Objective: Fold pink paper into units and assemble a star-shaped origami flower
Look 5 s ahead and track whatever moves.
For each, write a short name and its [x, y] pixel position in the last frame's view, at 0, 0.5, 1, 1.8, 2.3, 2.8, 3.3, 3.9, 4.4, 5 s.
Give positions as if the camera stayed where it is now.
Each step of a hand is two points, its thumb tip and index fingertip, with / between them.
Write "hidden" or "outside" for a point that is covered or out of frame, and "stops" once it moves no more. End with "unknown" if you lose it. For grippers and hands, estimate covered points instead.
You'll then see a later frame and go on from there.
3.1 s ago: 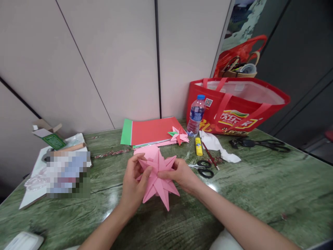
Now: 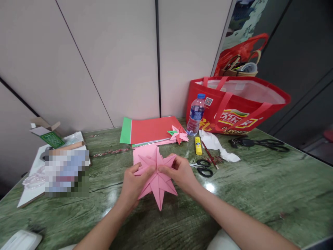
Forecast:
large pink origami star: [157, 174] [158, 172] [156, 173] [159, 180] [159, 180] [160, 180] [161, 178] [162, 179] stops
left hand: [156, 167]/[155, 168] [156, 167]/[154, 167] [156, 168]/[155, 167] [153, 168]/[151, 174] [153, 169]/[152, 159] [151, 168]/[152, 169] [153, 171]/[154, 170] [148, 172]/[151, 174] [151, 170]/[149, 173] [151, 170]/[154, 167]
right hand: [159, 168]/[165, 167] [160, 167]/[164, 164] [158, 170]/[164, 168] [158, 172]/[162, 170] [158, 174]/[161, 170] [159, 172]/[164, 170] [161, 169]/[164, 168] [163, 171]/[165, 170] [160, 176]/[162, 173] [160, 178]/[163, 170]

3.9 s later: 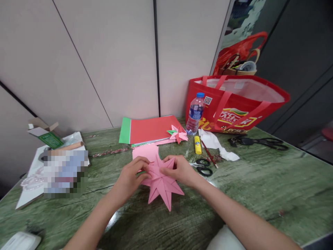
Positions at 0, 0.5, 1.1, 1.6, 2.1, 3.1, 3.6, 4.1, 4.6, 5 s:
large pink origami star: [161, 178] [159, 183] [160, 181] [160, 182] [161, 181] [158, 181] [159, 172] [159, 173] [158, 172] [155, 171]
left hand: [148, 172]/[150, 174] [150, 170]/[149, 173] [150, 170]/[154, 167] [151, 174]/[153, 171] [151, 173]/[153, 175] [148, 164]/[145, 166] [152, 167]/[148, 170] [153, 168]/[147, 177] [152, 165]/[148, 173] [148, 163]/[146, 169]
right hand: [162, 170]/[164, 169] [159, 176]/[161, 173] [159, 178]/[162, 169] [159, 180]/[161, 170] [159, 178]/[161, 170] [157, 178]/[161, 169] [160, 168]/[162, 163] [160, 166]/[162, 162] [160, 163]/[161, 161] [158, 174]/[158, 159]

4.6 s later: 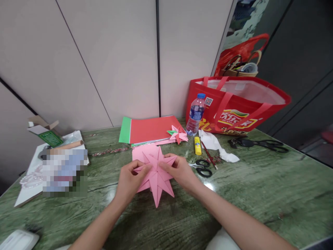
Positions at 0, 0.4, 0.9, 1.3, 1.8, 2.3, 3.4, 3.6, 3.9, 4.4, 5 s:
large pink origami star: [157, 172] [155, 171] [154, 171] [154, 170] [154, 171] [154, 172] [158, 163] [155, 163] [157, 161] [157, 162] [163, 178]
left hand: [151, 165]/[148, 173] [148, 163]/[145, 169] [147, 164]/[138, 149] [147, 164]/[137, 146] [148, 165]/[139, 150] [149, 165]/[139, 149] [154, 168]/[145, 148] [150, 165]/[143, 147] [156, 185]/[144, 148] [155, 187]/[143, 148] [151, 204]/[155, 159]
right hand: [160, 164]/[161, 161] [157, 174]/[158, 159] [155, 178]/[158, 161] [155, 178]/[158, 161] [155, 179]/[157, 162] [155, 180]/[156, 162] [159, 168]/[163, 155] [156, 180]/[159, 155] [160, 179]/[161, 154] [160, 175]/[160, 154] [167, 175]/[163, 168]

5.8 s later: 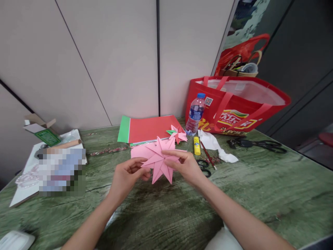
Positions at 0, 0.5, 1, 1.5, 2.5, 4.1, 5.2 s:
large pink origami star: [162, 159] [159, 160] [159, 161] [159, 161] [163, 155] [154, 178] [155, 176]
left hand: [151, 168]/[148, 161] [147, 165]/[147, 158] [147, 165]/[146, 157] [147, 165]/[146, 160] [163, 182]/[158, 159] unknown
right hand: [165, 162]/[162, 153] [162, 165]/[159, 156] [162, 167]/[158, 157] [161, 168]/[158, 158] [163, 160]/[163, 151] [158, 184]/[154, 175] [160, 166]/[162, 165]

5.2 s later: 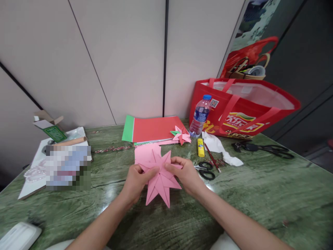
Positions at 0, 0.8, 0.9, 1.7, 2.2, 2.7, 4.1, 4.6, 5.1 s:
large pink origami star: [160, 175] [150, 163] [152, 164] [152, 165] [148, 160] [159, 160] [163, 179] [163, 188] [164, 185]
left hand: [160, 168]/[158, 171] [149, 159]/[149, 160] [150, 160]/[150, 160] [151, 159]/[150, 159] [147, 157]/[145, 158] [158, 165]/[158, 165] [154, 171]/[159, 155] [144, 181]/[163, 164] [154, 174]/[165, 161]
right hand: [165, 166]/[167, 165] [165, 172]/[167, 148] [164, 173]/[163, 155] [165, 170]/[169, 147] [162, 170]/[162, 157] [168, 161]/[168, 156] [165, 183]/[161, 174] [166, 190]/[163, 183] [166, 188]/[164, 179]

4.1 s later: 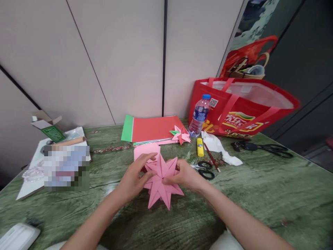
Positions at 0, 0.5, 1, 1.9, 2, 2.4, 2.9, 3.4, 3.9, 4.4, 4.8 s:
large pink origami star: [162, 179] [162, 189] [163, 185] [163, 184] [163, 184] [162, 184] [163, 182] [162, 182] [167, 161] [149, 158] [147, 159]
left hand: [153, 171]/[158, 155] [143, 181]/[162, 164] [153, 174]/[164, 161] [154, 176]/[157, 173] [153, 176]/[158, 173] [154, 177]/[158, 174] [155, 175]/[156, 170] [156, 175]/[157, 170] [163, 176]/[159, 165] [159, 170]/[161, 164] [151, 162]/[150, 159]
right hand: [164, 183]/[160, 174] [165, 190]/[162, 183] [165, 189]/[163, 179] [162, 179]/[166, 181] [163, 180]/[168, 182] [163, 179]/[172, 182] [162, 177]/[168, 181] [161, 182]/[162, 178] [167, 162]/[169, 158] [160, 176]/[152, 166] [153, 187]/[147, 167]

